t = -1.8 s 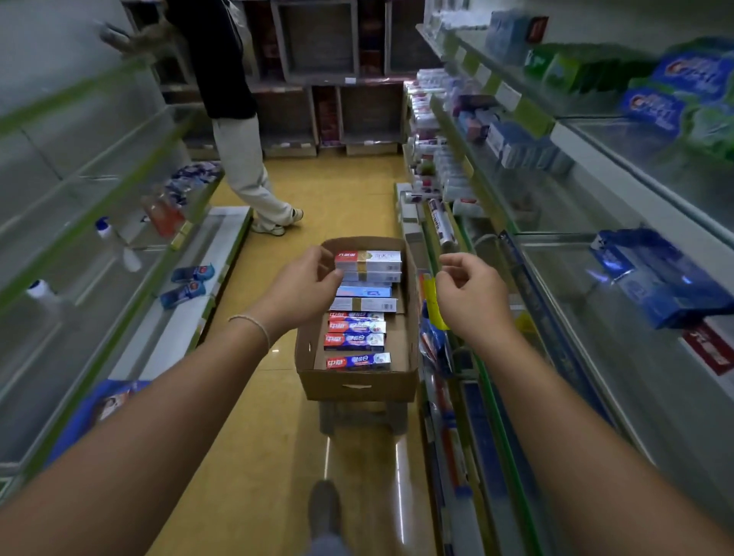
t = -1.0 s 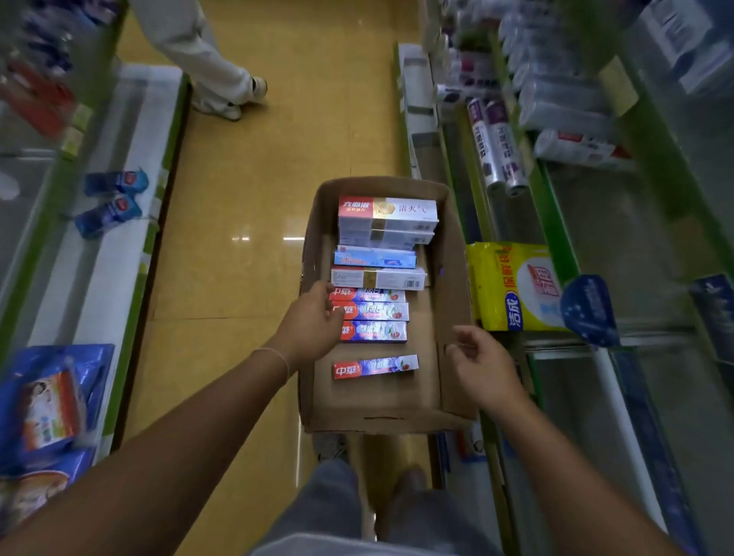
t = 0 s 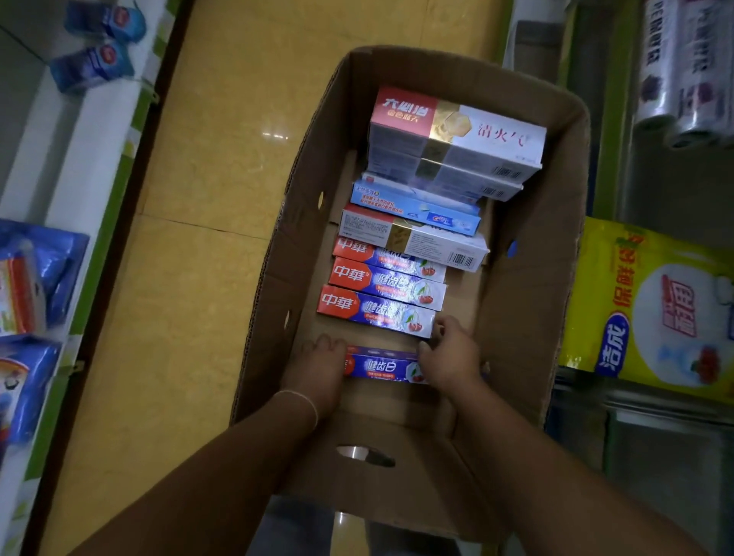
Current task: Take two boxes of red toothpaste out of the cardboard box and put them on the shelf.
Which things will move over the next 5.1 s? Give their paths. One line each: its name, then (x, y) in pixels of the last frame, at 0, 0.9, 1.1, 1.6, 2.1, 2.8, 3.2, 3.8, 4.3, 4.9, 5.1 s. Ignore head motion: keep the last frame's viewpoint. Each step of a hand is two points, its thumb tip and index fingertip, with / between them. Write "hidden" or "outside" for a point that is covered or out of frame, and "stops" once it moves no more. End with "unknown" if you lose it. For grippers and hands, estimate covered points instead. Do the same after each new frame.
red and blue toothpaste box: (383, 366) (368, 367) (365, 376) (375, 382) (437, 392) hidden hidden hidden hidden hidden hidden
red and blue toothpaste box: (376, 312) (372, 311) (372, 316) (376, 318) (501, 229) hidden hidden hidden hidden hidden hidden
left hand: (340, 376)/(343, 335) (345, 359)/(326, 340) (339, 365)/(323, 344) (344, 368)/(331, 343) (367, 345)/(356, 308) unknown
right hand: (423, 342)/(432, 323) (401, 331)/(423, 316) (403, 337)/(424, 305) (405, 330)/(419, 318) (560, 297)/(570, 291) unknown

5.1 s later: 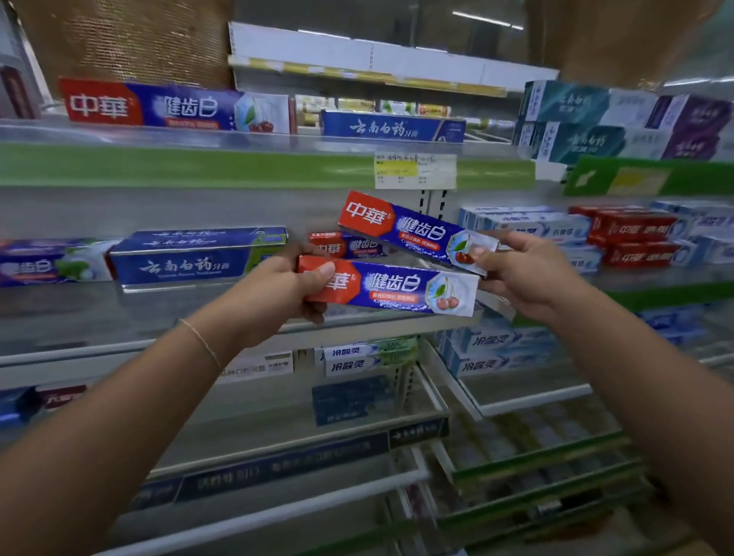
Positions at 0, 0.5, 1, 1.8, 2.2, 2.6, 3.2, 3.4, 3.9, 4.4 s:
red and blue toothpaste box: (388, 287) (355, 255) (411, 235) (423, 239) (421, 238) (426, 238) (383, 248) (383, 248) hidden hidden
red and blue toothpaste box: (417, 233) (392, 212) (416, 202) (429, 208) (412, 212) (410, 215) (373, 221) (373, 221) hidden hidden
left hand: (333, 268)/(330, 265) (327, 248)/(320, 240) (349, 236)/(336, 233) (344, 249)/(329, 237) (346, 252)/(329, 235) (338, 258)/(329, 240) (273, 248)/(276, 236) (175, 263)/(180, 238) outside unknown
right hand: (469, 251)/(474, 240) (440, 224)/(445, 217) (430, 207)/(431, 207) (414, 203)/(425, 220) (408, 210)/(411, 215) (406, 216)/(407, 215) (341, 225)/(335, 204) (275, 231)/(268, 213) outside outside

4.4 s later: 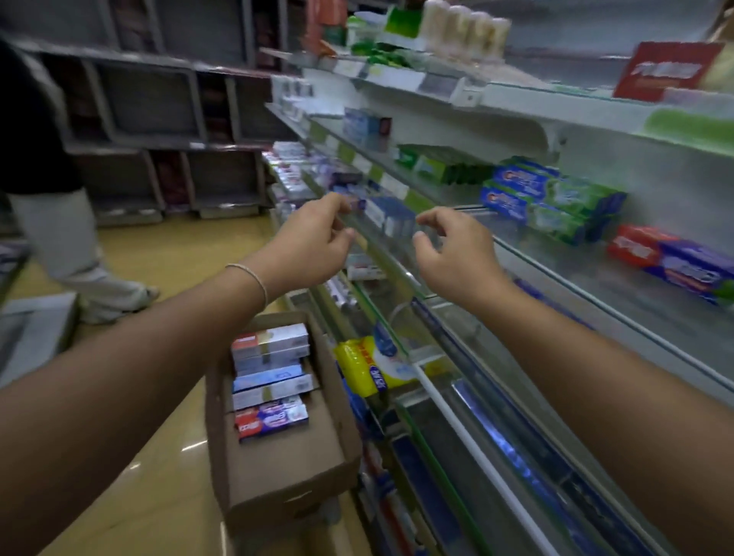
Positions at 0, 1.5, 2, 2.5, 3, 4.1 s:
red and blue toothpaste box: (273, 421) (273, 421) (273, 421) (278, 431) (280, 448) (275, 364)
red and blue toothpaste box: (268, 408) (268, 408) (268, 408) (272, 412) (275, 426) (280, 322)
left hand: (353, 226)/(351, 210) (240, 369)/(239, 363) (255, 417)/(247, 415) (249, 416)/(239, 423) (245, 436)/(240, 446) (237, 345)/(236, 354)
right hand: (418, 230)/(419, 218) (299, 357)/(298, 355) (301, 407)/(300, 403) (294, 402)/(299, 407) (297, 414)/(304, 414) (309, 328)/(310, 323)

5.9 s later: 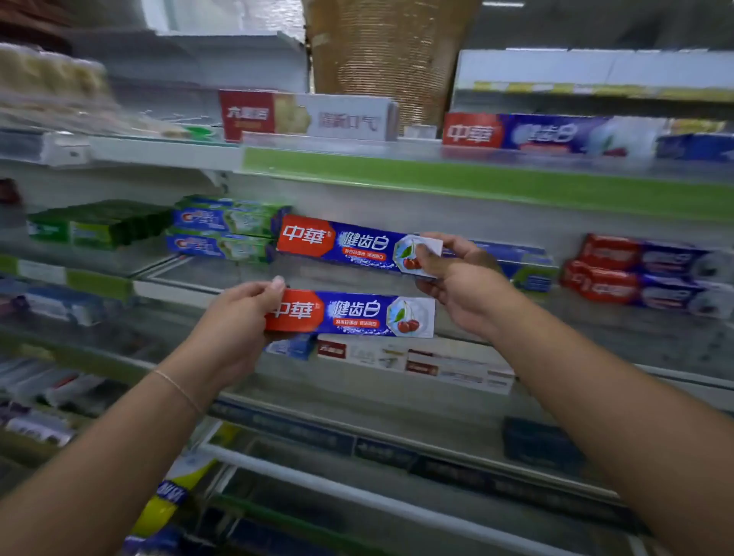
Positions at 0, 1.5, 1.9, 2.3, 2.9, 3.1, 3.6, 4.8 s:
red and blue toothpaste box: (350, 314) (674, 308) (712, 317) (729, 305) (721, 309) (721, 307) (730, 309) (652, 304)
red and blue toothpaste box: (359, 245) (702, 242) (723, 244) outside outside outside (711, 266) (648, 262)
left hand: (282, 279)/(292, 293) (588, 265)/(590, 274) (625, 278)/(609, 281) (642, 274)/(626, 273) (634, 278)/(613, 271) (633, 278)/(614, 274) (625, 281)/(607, 272) (339, 254)/(329, 251)
right hand: (412, 250)/(419, 240) outside outside outside outside outside outside (413, 246)/(408, 247)

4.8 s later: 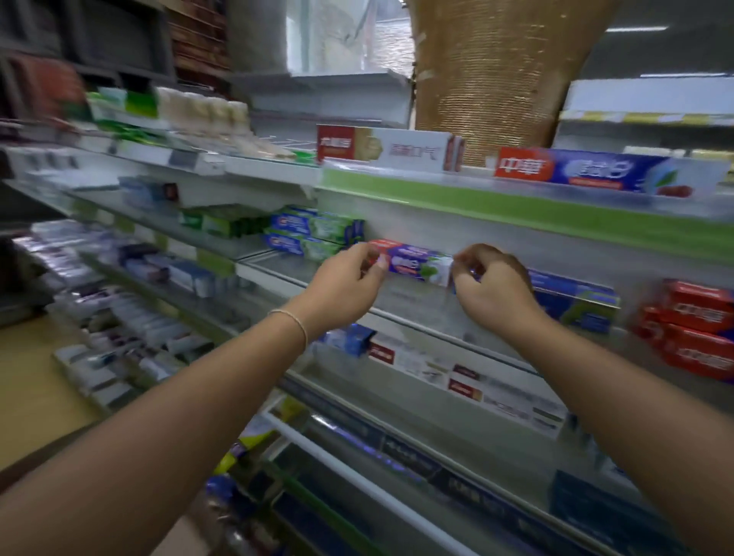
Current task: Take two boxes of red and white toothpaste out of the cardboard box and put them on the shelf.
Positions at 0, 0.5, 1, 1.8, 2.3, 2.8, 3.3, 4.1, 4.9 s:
red and white toothpaste box: hidden (77, 466) (77, 466) (77, 466) (77, 466) (77, 466) (77, 466) (74, 468) (98, 537)
left hand: (385, 259)/(380, 257) (142, 272)/(148, 271) (21, 325)/(25, 329) outside (20, 509)/(17, 513) outside outside outside (37, 554)/outside
right hand: (455, 262)/(452, 263) (235, 270)/(238, 268) (119, 313)/(124, 315) (84, 399)/(84, 399) (121, 458)/(124, 457) (150, 500)/(153, 498) (135, 529)/(156, 520) (104, 441)/(125, 428) (124, 500)/(130, 484)

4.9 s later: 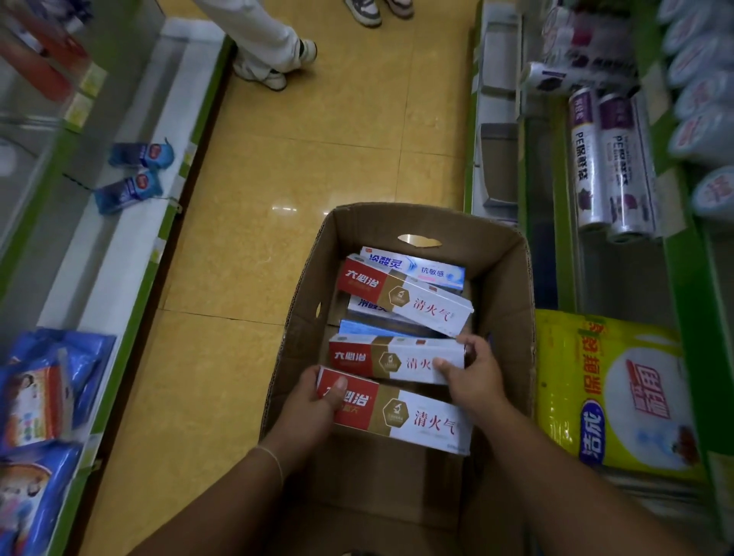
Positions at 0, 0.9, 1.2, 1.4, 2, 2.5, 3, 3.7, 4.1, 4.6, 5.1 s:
red and white toothpaste box: (393, 412) (387, 490) (388, 469) (397, 465) hidden hidden hidden hidden hidden hidden hidden
red and white toothpaste box: (397, 359) (412, 363) (438, 343) (474, 313) hidden hidden hidden hidden hidden hidden hidden
left hand: (344, 375)/(339, 365) (303, 427)/(304, 417) (288, 390)/(296, 382) (280, 349)/(292, 336) unknown
right hand: (439, 361)/(454, 342) (485, 392)/(493, 372) (533, 401)/(545, 371) (609, 397)/(627, 368) unknown

